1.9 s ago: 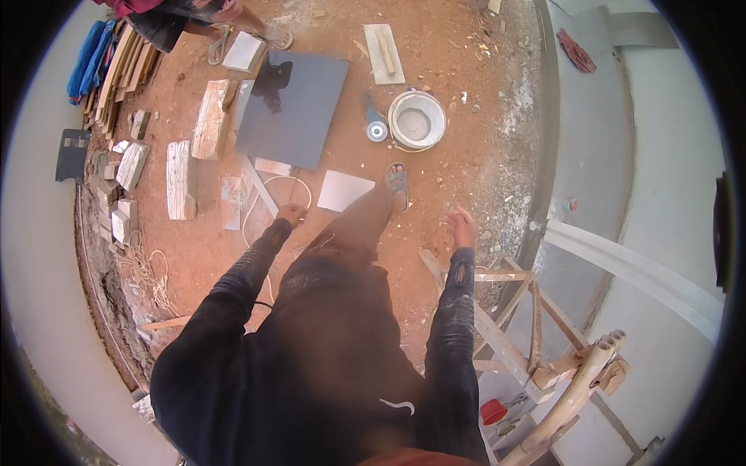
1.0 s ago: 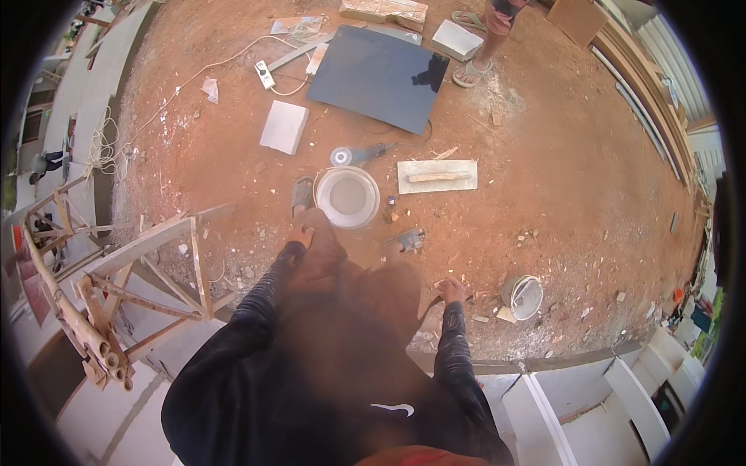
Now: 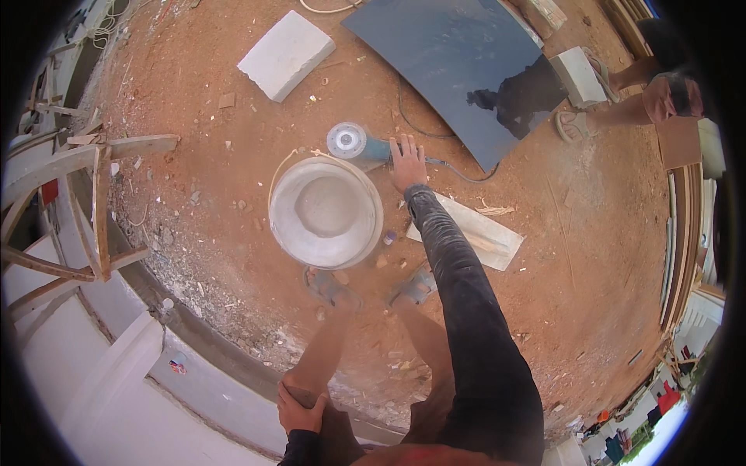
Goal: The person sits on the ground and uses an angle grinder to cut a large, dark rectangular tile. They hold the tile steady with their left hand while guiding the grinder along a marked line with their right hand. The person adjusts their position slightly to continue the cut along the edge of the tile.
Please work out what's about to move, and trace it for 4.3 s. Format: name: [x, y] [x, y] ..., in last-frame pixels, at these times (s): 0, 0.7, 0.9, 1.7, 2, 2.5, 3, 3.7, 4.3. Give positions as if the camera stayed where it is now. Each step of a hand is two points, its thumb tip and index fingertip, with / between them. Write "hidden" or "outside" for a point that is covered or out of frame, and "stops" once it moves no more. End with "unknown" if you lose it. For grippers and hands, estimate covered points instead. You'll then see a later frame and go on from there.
teal corded angle grinder: [368, 147] [403, 193] [444, 262] hidden hidden hidden hidden outside outside
left hand: [327, 397]/[276, 383] [335, 396]/[291, 386] [361, 395]/[315, 378] unknown
right hand: [392, 163]/[393, 145] [407, 228]/[410, 216] [433, 308]/[432, 289] unknown

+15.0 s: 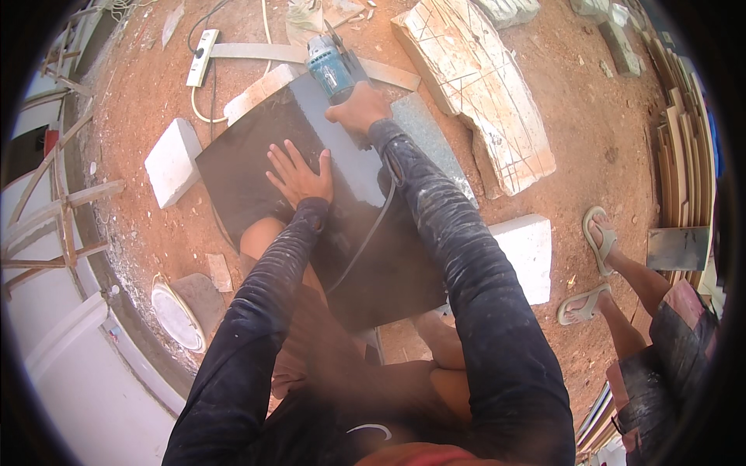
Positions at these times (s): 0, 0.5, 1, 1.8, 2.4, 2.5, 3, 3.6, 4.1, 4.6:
teal corded angle grinder: [331, 70] [324, 64] [319, 66] [320, 66] [321, 68] [321, 68] [323, 69] [324, 71] [325, 71] [325, 55]
right hand: [331, 117]/[358, 97] [326, 108]/[353, 89] [324, 109]/[348, 90] [325, 110]/[349, 91] [325, 111]/[349, 94] [325, 113]/[349, 94] [325, 115]/[351, 96] [326, 116]/[352, 97] [327, 116]/[353, 97] [319, 102]/[347, 84]

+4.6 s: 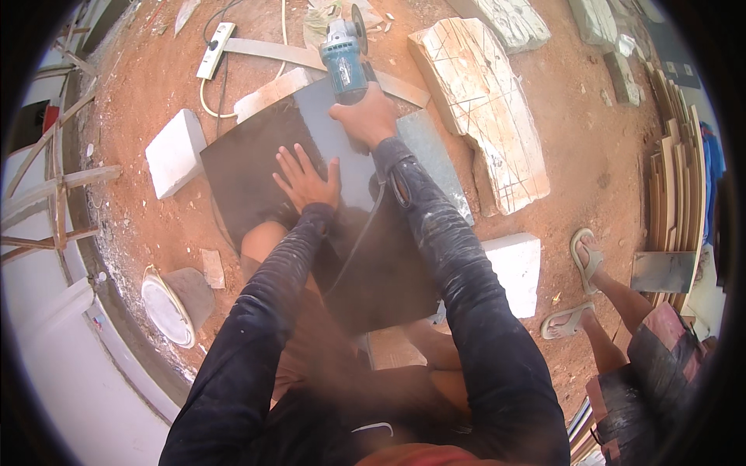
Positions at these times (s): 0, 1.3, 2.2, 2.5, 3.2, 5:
teal corded angle grinder: [345, 64] [494, 115] hidden [66, 246] [311, 45] [367, 71]
left hand: [334, 161]/[294, 145] [241, 383]/[231, 374] [62, 225]/[65, 218] [41, 176]/[44, 151] [237, 100]/[226, 90] [310, 99]/[295, 80]
right hand: [335, 110]/[362, 94] [417, 235]/[449, 204] [34, 299]/[64, 299] [49, 293]/[110, 300] [261, 75]/[305, 89] [334, 95]/[365, 105]

